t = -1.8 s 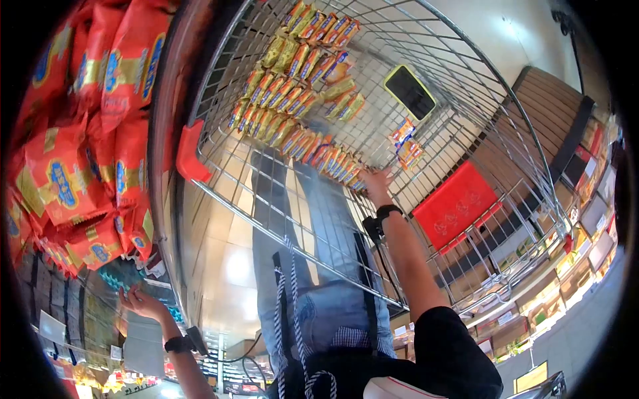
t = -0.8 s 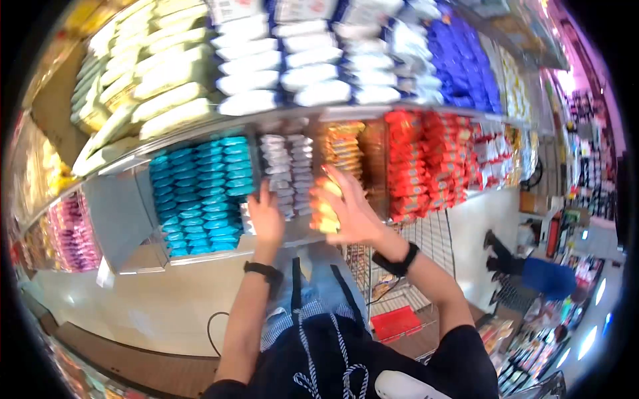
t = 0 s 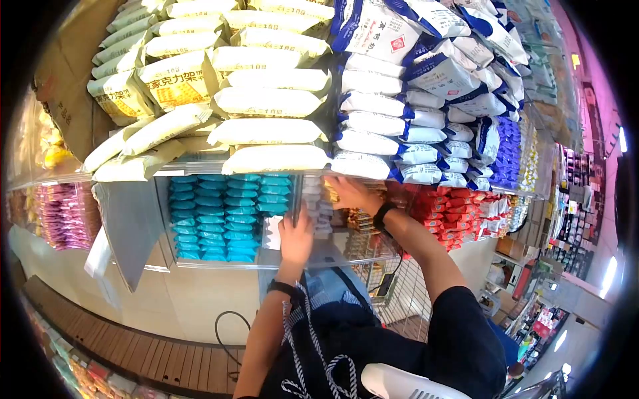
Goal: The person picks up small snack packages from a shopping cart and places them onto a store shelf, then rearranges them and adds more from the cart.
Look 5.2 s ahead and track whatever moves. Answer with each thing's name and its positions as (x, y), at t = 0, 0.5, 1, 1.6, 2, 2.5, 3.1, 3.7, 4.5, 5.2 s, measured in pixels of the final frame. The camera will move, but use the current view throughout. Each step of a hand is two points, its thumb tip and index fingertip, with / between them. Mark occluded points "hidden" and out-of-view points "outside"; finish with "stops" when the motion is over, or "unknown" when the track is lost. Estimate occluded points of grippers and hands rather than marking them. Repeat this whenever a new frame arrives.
bunch of small orange snack packets: (333, 190) (343, 191) (342, 188) (346, 187) (348, 186) (348, 186) (348, 180) (350, 181) (348, 190) (368, 172)
right hand: (337, 205)/(326, 175) (346, 202)/(342, 180) (345, 204)/(333, 174) (351, 202)/(341, 176) (349, 205)/(341, 180) (345, 202)/(346, 173) (345, 204)/(352, 168) (352, 192)/(359, 168) (345, 184)/(345, 177) (372, 173)/(367, 164)

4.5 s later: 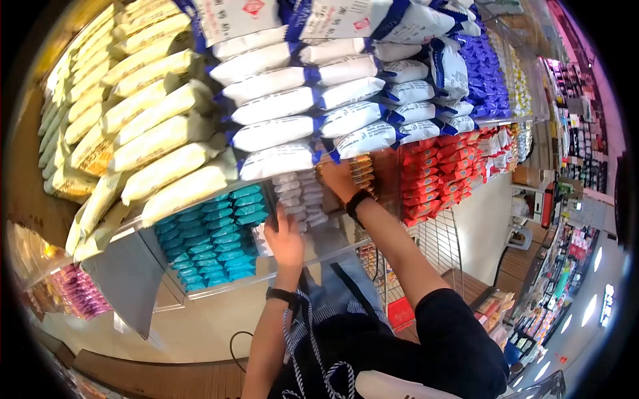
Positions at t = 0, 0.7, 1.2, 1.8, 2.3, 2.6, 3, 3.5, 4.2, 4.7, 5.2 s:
bunch of small orange snack packets: (330, 172) (343, 148) (333, 141) hidden hidden hidden hidden (328, 162) stops
bunch of small orange snack packets: hidden (372, 262) (372, 262) (372, 262) (365, 258) (365, 260) (364, 261) (415, 270) (330, 206) (334, 201) (333, 201)
left hand: (293, 232)/(290, 218) (297, 231)/(297, 220) (291, 233)/(295, 222) (285, 224)/(288, 221) (287, 219)/(282, 220) (288, 219)/(282, 221) (291, 221)/(287, 220) (289, 231)/(294, 221) stops
right hand: (324, 167)/(323, 159) (345, 147)/(339, 139) (320, 164)/(317, 158) (392, 259)/(385, 264) (364, 255)/(372, 267) (365, 253)/(373, 267) (364, 253)/(372, 264) (409, 278)/(423, 256) (338, 223)/(320, 183) (343, 216)/(325, 183) (339, 215)/(322, 190)

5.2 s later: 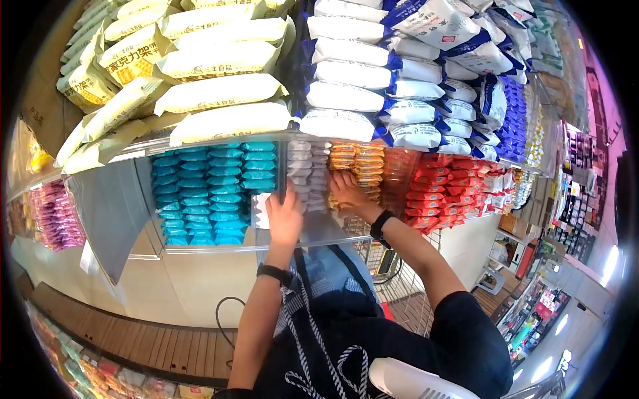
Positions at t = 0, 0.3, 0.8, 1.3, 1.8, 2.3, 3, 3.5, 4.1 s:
left hand: (296, 207)/(295, 197) (294, 205)/(294, 196) (293, 207)/(293, 196) (294, 206)/(294, 197) (288, 205)/(289, 193) (290, 199)/(292, 195) stops
right hand: (340, 206)/(331, 178) (337, 212)/(330, 174) (335, 208)/(327, 172) (336, 194)/(335, 172) (331, 189)/(338, 162) (402, 263)/(393, 266) (340, 225)/(349, 244) (350, 226)/(354, 246) (352, 224)/(358, 241)

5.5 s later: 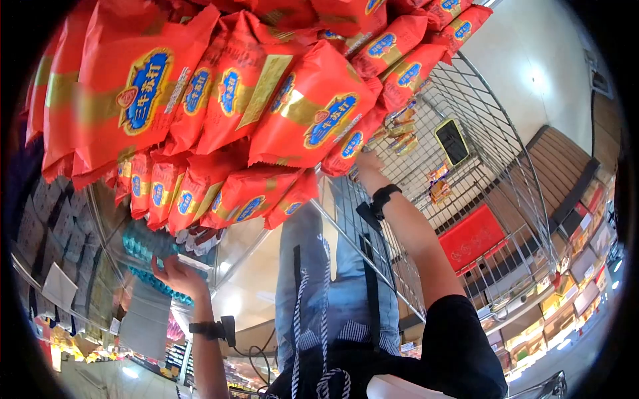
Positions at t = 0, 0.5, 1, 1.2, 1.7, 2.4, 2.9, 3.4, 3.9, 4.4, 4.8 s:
bunch of orange and blue snack packets: (356, 165) (366, 168) (363, 165) (361, 164) (365, 163) (359, 166) (377, 174) (353, 356) outside outside outside
left hand: (174, 262)/(174, 257) (175, 265)/(173, 257) (176, 264)/(174, 257) (175, 263)/(174, 256) (174, 263)/(174, 256) (173, 261)/(175, 256) (175, 265)/(173, 257) outside/(210, 391) outside unknown
right hand: (346, 149)/(371, 152) (375, 153)/(372, 158) (367, 153)/(370, 139) (360, 155)/(367, 134) (370, 140)/(361, 143) (358, 143)/(355, 146) (379, 164)/(376, 160) outside/(326, 371) outside outside unknown

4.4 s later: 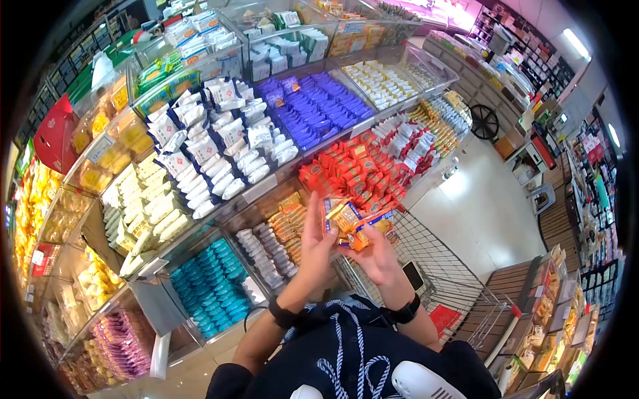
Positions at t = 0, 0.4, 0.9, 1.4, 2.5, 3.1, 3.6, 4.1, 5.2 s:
bunch of orange and blue snack packets: (355, 223) (357, 226) (357, 226) (347, 236) (343, 233) (343, 206) (341, 215) (351, 218) (343, 217)
left hand: (338, 229)/(315, 195) (325, 220)/(328, 205) (339, 230)/(335, 218) (332, 232)/(336, 225) (330, 228)/(333, 226) (304, 210)/(311, 202) (340, 221)/(331, 203) (331, 226)/(326, 212) (324, 216)/(315, 208)
right hand: (365, 226)/(354, 215) (370, 231)/(366, 209) (371, 221)/(364, 211) (354, 262)/(360, 234) (355, 246)/(359, 221) (365, 222)/(379, 209) (352, 213)/(339, 221) (384, 215)/(377, 203) (369, 218)/(371, 206)

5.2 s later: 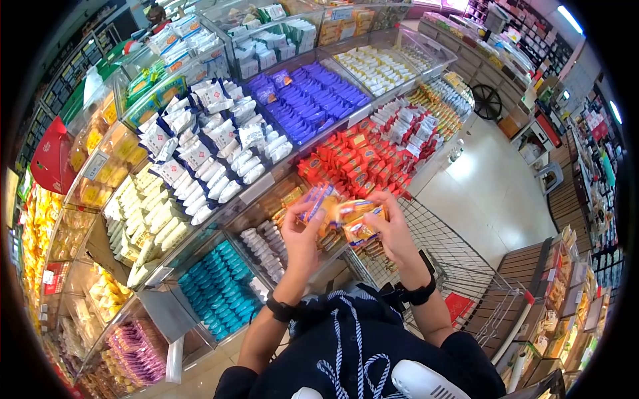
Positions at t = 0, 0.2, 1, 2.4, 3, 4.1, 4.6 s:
bunch of orange and blue snack packets: (340, 213) (342, 213) (337, 224) (331, 234) (297, 236) (301, 211) (300, 206)
left hand: (321, 214)/(311, 206) (326, 217)/(316, 208) (330, 222)/(320, 207) (331, 247)/(312, 226) (294, 242)/(281, 236) (254, 253)/(247, 246) (258, 254)/(252, 248)
right hand: (369, 213)/(370, 200) (366, 211)/(367, 205) (344, 225)/(335, 229) (344, 240)/(330, 229) (296, 252)/(295, 219) (295, 210)/(294, 203) (303, 218)/(300, 206)

